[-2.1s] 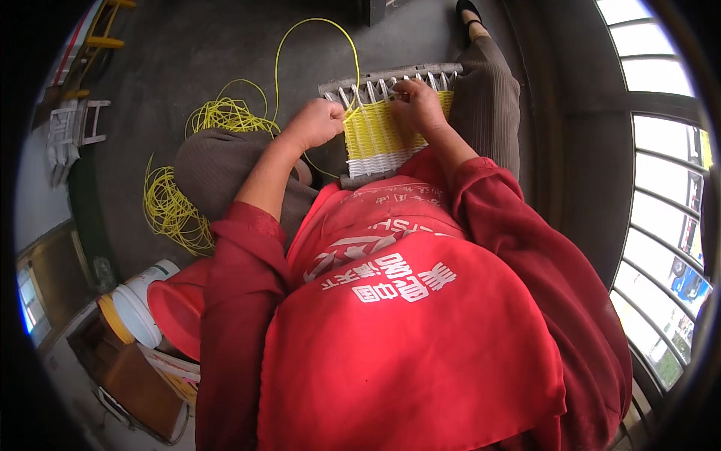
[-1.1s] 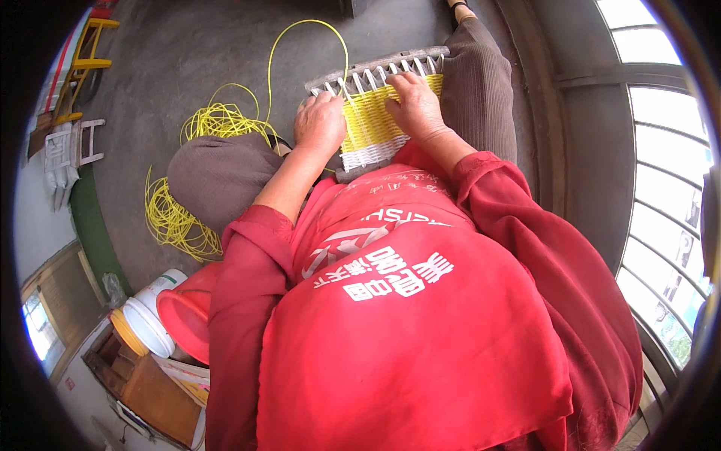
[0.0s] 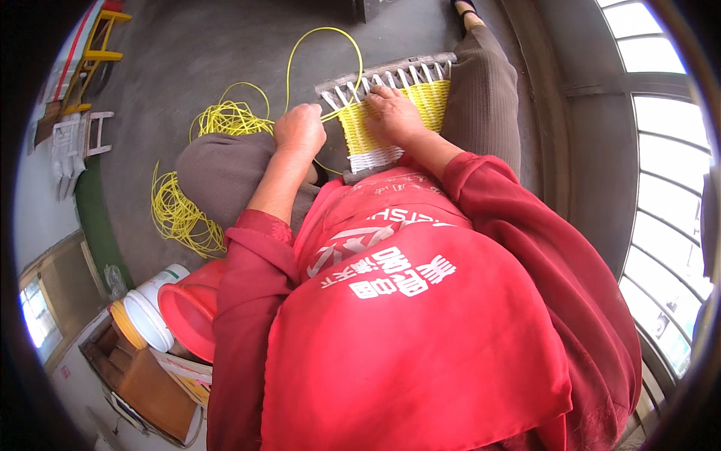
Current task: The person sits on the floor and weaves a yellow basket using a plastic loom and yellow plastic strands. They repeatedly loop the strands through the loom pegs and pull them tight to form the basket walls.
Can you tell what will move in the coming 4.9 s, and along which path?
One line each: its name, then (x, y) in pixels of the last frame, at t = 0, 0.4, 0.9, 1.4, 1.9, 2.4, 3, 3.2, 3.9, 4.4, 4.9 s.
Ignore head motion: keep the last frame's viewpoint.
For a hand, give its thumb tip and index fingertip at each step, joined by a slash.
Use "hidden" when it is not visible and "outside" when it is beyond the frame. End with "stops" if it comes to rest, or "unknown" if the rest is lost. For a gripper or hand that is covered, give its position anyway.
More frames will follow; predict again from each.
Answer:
yellow plastic weaving strand: (327, 29) (325, 24) (314, 31) (319, 54) (308, 67) (364, 64) (329, 149) (332, 158) (160, 176) (286, 75) (314, 79)
left hand: (311, 118)/(314, 118) (353, 148)/(354, 147) (340, 113)/(339, 117) (304, 104)/(309, 97) (376, 246)/(376, 245) (358, 215)/(371, 216) (327, 141)/(324, 137) (316, 138)/(319, 130) unknown
right hand: (371, 116)/(368, 97) (345, 104)/(358, 102) (352, 121)/(357, 126) (369, 101)/(374, 112) (342, 118)/(344, 125) (347, 124)/(355, 133) (333, 170)/(332, 183) (341, 149)/(342, 166) (344, 105)/(345, 100) (348, 95)/(350, 95) (341, 102)/(346, 98)

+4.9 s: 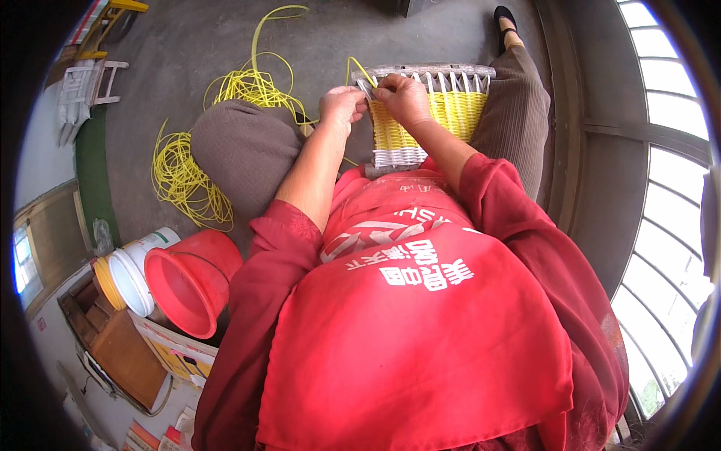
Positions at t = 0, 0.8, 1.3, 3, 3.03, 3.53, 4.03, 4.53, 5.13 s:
yellow plastic weaving strand: (355, 62) (366, 48) (376, 54) (366, 66) (363, 65) (354, 42) (336, 57) (335, 282) (109, 163)
left hand: (365, 91)/(363, 91) (357, 83)/(367, 89) (359, 92)/(363, 90) (357, 117)/(358, 115) (355, 117)/(356, 116) (350, 105)/(352, 106) (334, 113)/(352, 132) (328, 155)/(338, 159) (40, 304)/(38, 291)
right hand: (378, 91)/(383, 88) (370, 97)/(373, 97) (368, 110)/(372, 106) (358, 106)/(368, 100) (359, 106)/(368, 100) (368, 135)/(372, 139) (363, 131)/(360, 133) (341, 131)/(349, 165) (286, 216)/(257, 186)

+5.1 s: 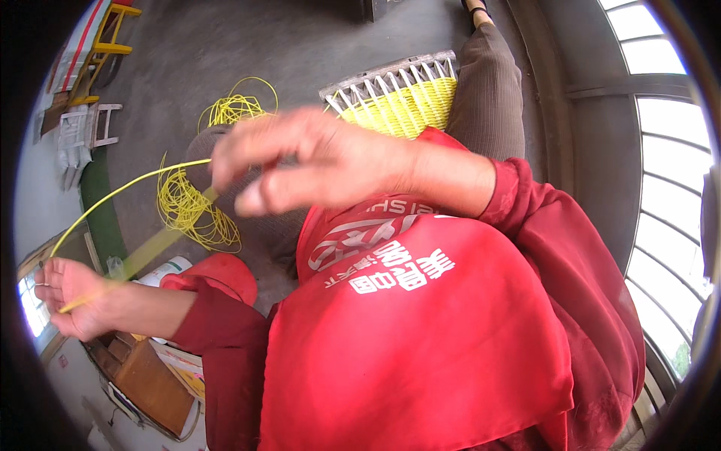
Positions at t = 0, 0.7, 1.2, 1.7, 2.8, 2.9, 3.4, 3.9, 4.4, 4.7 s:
yellow plastic weaving strand: (113, 194) (220, 46) (278, 75) (300, 93) (304, 86) (308, 84) (311, 89) (312, 91) (318, 88) (317, 93)
left hand: (56, 320)/(53, 309) (218, 98)/(189, 87) (334, 106)/(334, 111) (328, 102)/(332, 107) (340, 108)/(342, 108) (342, 108)/(345, 107) (343, 104)/(346, 105) (352, 109)/(355, 111) (354, 106)/(356, 109) (343, 107)/(343, 109)
right hand: (247, 206)/(225, 186) (380, 102)/(375, 98) (374, 113)/(367, 98) (372, 111)/(368, 103) (354, 101)/(357, 98) (353, 101)/(357, 99) (352, 105)/(353, 107) (358, 103)/(354, 99) (353, 105)/(353, 98) (347, 111)/(347, 107)

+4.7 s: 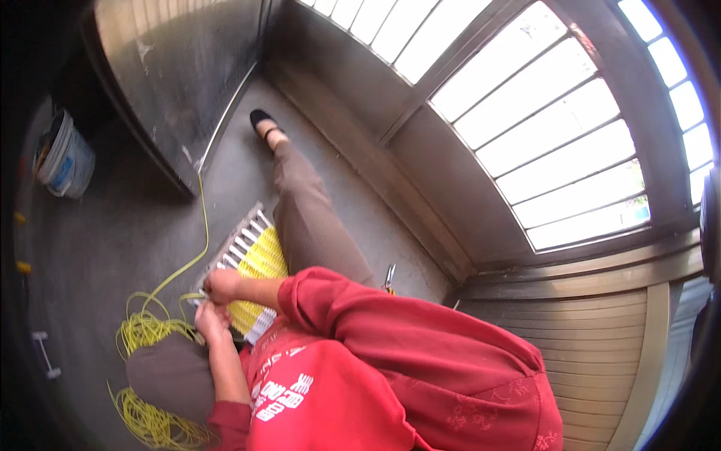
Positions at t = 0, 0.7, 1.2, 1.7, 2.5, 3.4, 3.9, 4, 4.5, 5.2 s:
yellow plastic weaving strand: (186, 297) (184, 301) (180, 300) (180, 296) (180, 295) (180, 299) (179, 298) (178, 299) (175, 298) (146, 291)
left hand: (210, 297)/(211, 299) (211, 294)/(216, 297) (211, 297)/(212, 293) (216, 296)/(218, 294) (215, 294)/(219, 294) (219, 298)/(220, 297) (213, 294)/(213, 291) (211, 294)/(213, 292) (224, 289)/(226, 292) (222, 276)/(233, 284)
right hand: (215, 299)/(214, 294) (210, 294)/(214, 292) (220, 289)/(217, 288) (220, 287)/(217, 286) (223, 289)/(225, 288) (220, 290)/(214, 287) (221, 291)/(227, 292) (225, 287)/(229, 291) (230, 295)/(231, 295) (237, 265)/(232, 270)

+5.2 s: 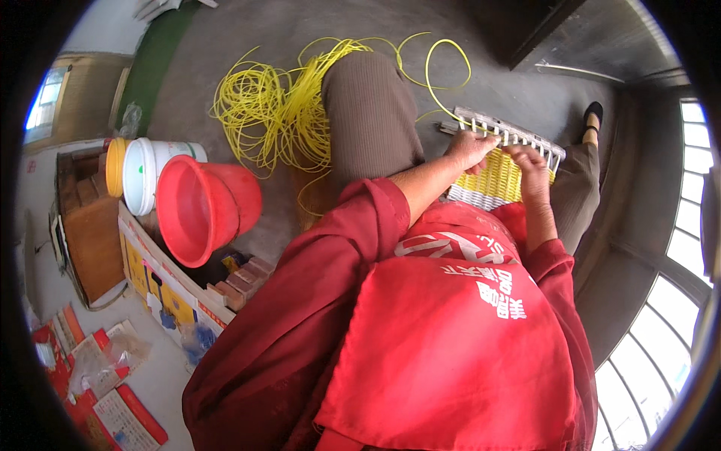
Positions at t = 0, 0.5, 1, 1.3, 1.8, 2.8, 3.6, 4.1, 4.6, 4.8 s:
yellow plastic weaving strand: (434, 56) (466, 81) (460, 103) (500, 237) (606, 300) (504, 90) (475, 74) (469, 208) (495, 220) (501, 214)
left hand: (497, 140)/(490, 153) (518, 198)/(515, 195) (506, 141)/(499, 159) (550, 188)/(546, 195) (542, 287)/(556, 280) (537, 144)/(540, 148) outside (490, 134)/(488, 142) (483, 153)/(485, 154) (469, 132)/(466, 134)
right hand: (515, 153)/(508, 150) (501, 141)/(491, 148) (547, 222)/(534, 219) (544, 178)/(518, 188) (660, 253)/(651, 256) (543, 188)/(528, 192) (483, 213)/(482, 218) (545, 149)/(537, 138) (506, 155)/(499, 156) (507, 148)/(504, 148)

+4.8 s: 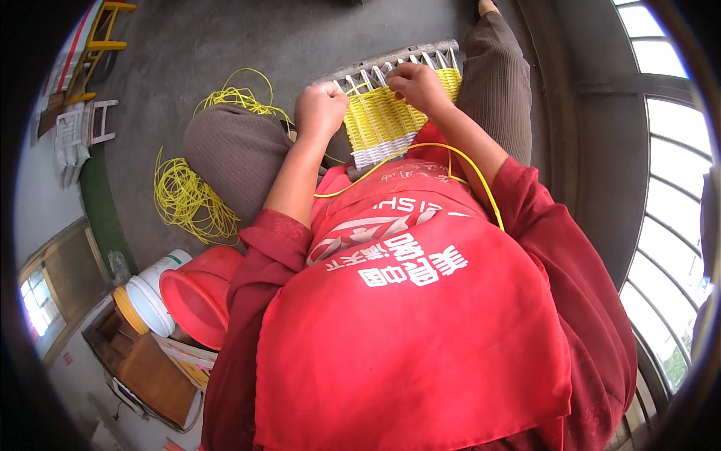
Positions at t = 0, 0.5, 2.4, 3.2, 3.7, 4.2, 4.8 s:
yellow plastic weaving strand: (428, 145) (432, 144) (458, 177) (433, 154) (447, 142) (440, 53) (471, 137)
left hand: (340, 97)/(340, 101) (348, 97)/(348, 92) (363, 79)/(361, 90) (360, 94)/(364, 90) (363, 91)/(363, 92) (343, 108)/(346, 97) (342, 90)/(342, 83)
right hand: (389, 81)/(389, 82) (371, 87)/(376, 84) (376, 104)/(381, 102) (369, 85)/(373, 87) (372, 81)/(377, 83) (537, 39)/(533, 41) (638, 147)/(647, 145)

